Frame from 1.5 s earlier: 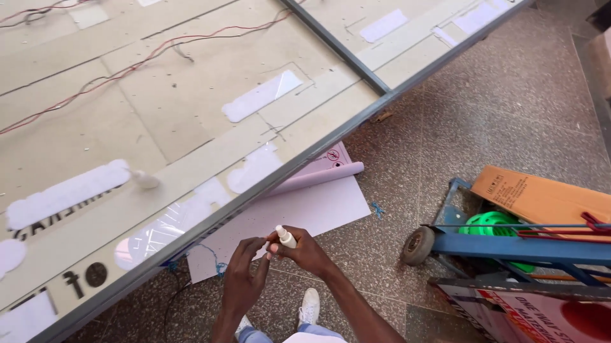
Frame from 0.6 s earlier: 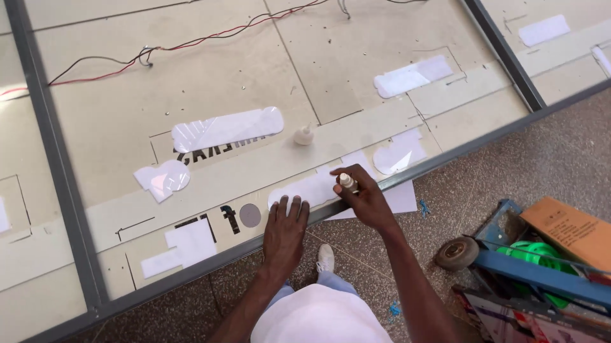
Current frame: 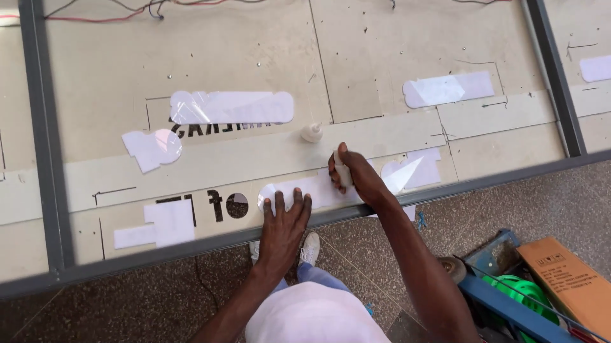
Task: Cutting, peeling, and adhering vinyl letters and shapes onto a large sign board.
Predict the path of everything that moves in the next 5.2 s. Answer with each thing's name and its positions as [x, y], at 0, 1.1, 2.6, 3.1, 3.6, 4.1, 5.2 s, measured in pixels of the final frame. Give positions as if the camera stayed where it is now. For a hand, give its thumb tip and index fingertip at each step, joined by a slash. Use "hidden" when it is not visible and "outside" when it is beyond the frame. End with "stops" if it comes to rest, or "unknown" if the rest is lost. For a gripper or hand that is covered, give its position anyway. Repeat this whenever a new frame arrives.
slim white glue bottle: [343, 171] [258, 182] [340, 191] [335, 192] stops
left hand: [291, 232]/[306, 203] [292, 224]/[299, 218] [294, 229]/[306, 202] [310, 218]/[317, 200] stops
right hand: [339, 146]/[328, 172] [246, 181]/[263, 182] [325, 195]/[335, 188] [328, 195]/[331, 193] [327, 200]/[328, 197] [327, 196]/[332, 194] [331, 198]/[335, 194]

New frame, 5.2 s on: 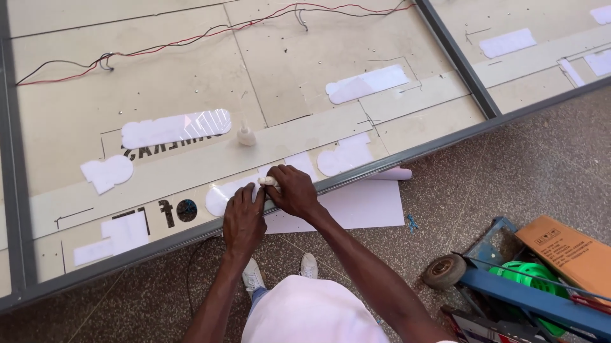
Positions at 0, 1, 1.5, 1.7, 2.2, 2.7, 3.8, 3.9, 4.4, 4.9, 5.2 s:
slim white glue bottle: [269, 182] [267, 188] [268, 190] [269, 189] [267, 190] [278, 189] [267, 149] [260, 142] [247, 170] [236, 169] [233, 173]
left hand: [257, 213]/[261, 191] [251, 213]/[255, 192] [250, 216]/[255, 194] [250, 215]/[258, 191] [254, 216]/[258, 197] [273, 209]/[266, 197] [248, 198]/[250, 192] [249, 201]/[251, 195] [198, 218]/[199, 213] [101, 196]/[80, 170] [109, 192]/[108, 177]
right hand: [267, 185]/[270, 181] [269, 191]/[272, 185] [271, 192]/[274, 185] [272, 191]/[276, 187] [273, 192]/[274, 186] [273, 192]/[275, 184] [248, 150]/[256, 126] [240, 146]/[247, 125] [213, 172]/[224, 163] [206, 170]/[214, 159] [198, 174]/[221, 147]

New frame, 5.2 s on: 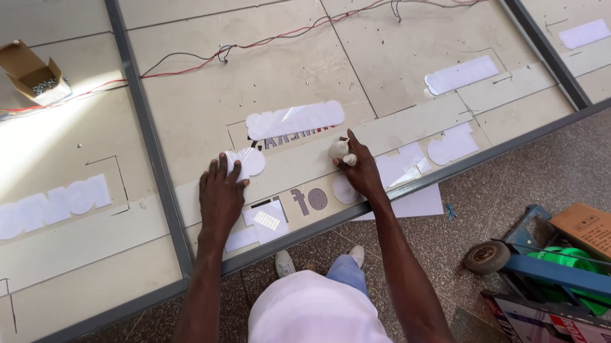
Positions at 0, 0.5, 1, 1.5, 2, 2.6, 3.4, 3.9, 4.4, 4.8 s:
slim white glue bottle: [349, 159] [371, 167] [376, 155] [366, 136] [360, 135] stops
round translucent squeeze bottle with nozzle: [338, 150] [338, 150] [338, 150] [338, 150] [342, 146] [343, 170] [310, 173] [330, 161] [400, 193] [526, 270]
small heart-like white cutout: [245, 163] [244, 165] [245, 166] [255, 175] [274, 177] [262, 165] [265, 158] [268, 157] [299, 183] [440, 263]
left hand: [247, 178]/[239, 164] [253, 184]/[244, 188] [253, 183]/[229, 159] [237, 187]/[257, 176] [264, 192]/[270, 176] [266, 180]/[246, 157] [274, 175]/[247, 153] [277, 178]/[247, 154] [299, 210]/[283, 173] [428, 284]/[434, 246]
right hand: [333, 160]/[349, 133] [356, 158]/[368, 144] [359, 154]/[380, 137] [355, 157]/[370, 129] [332, 155]/[341, 133] [335, 175]/[340, 169] [310, 177]/[312, 173] [330, 162]/[330, 160] [376, 200]/[381, 184] [488, 266]/[486, 254]

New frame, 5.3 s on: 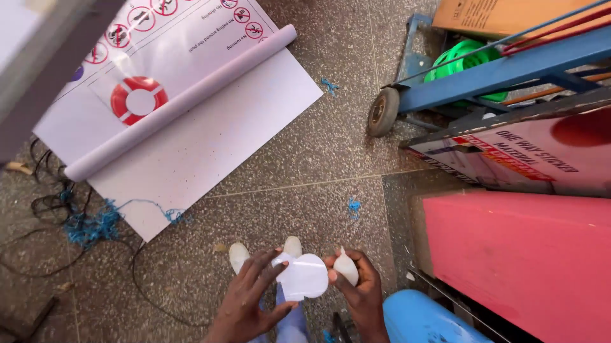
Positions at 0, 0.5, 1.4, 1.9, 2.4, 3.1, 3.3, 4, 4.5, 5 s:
round translucent squeeze bottle with nozzle: [346, 269] [321, 243] [307, 240] [307, 242] [306, 245] [305, 242] [306, 244] [295, 241] [300, 241] [303, 241]
small heart-like white cutout: [302, 276] [288, 246] [271, 240] [273, 244] [275, 244] [274, 251] [277, 255] [264, 252] [269, 254] [274, 255]
left hand: [295, 304]/[287, 263] [285, 265]/[275, 237] [261, 256]/[246, 231] [259, 246]/[250, 235] [263, 244]/[255, 234] [256, 248]/[254, 242] [257, 253]/[258, 248] [238, 246]/[244, 245] [243, 249]/[254, 249] [250, 248]/[257, 248]
right hand: [331, 272]/[337, 257] [309, 246]/[313, 235] [294, 244]/[300, 232] [294, 244]/[301, 232] [294, 246]/[300, 238] [293, 243]/[298, 235] [295, 244]/[299, 236] [283, 241]/[290, 234] [288, 241]/[293, 234] [292, 241]/[297, 233]

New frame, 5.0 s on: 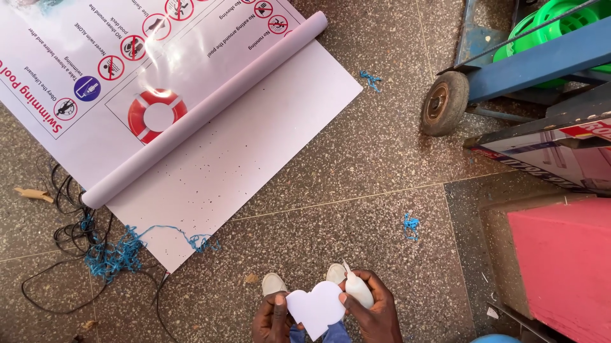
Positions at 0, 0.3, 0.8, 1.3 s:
round translucent squeeze bottle with nozzle: [358, 289] [359, 289] [386, 303] outside
small heart-like white cutout: [316, 308] [318, 307] [334, 321] outside
left hand: [281, 297]/[291, 294] [283, 295]/[288, 294] [294, 307]/[294, 300] outside
right hand: [343, 290]/[347, 275] [343, 292]/[347, 276] [365, 307]/[370, 288] outside/[438, 339]

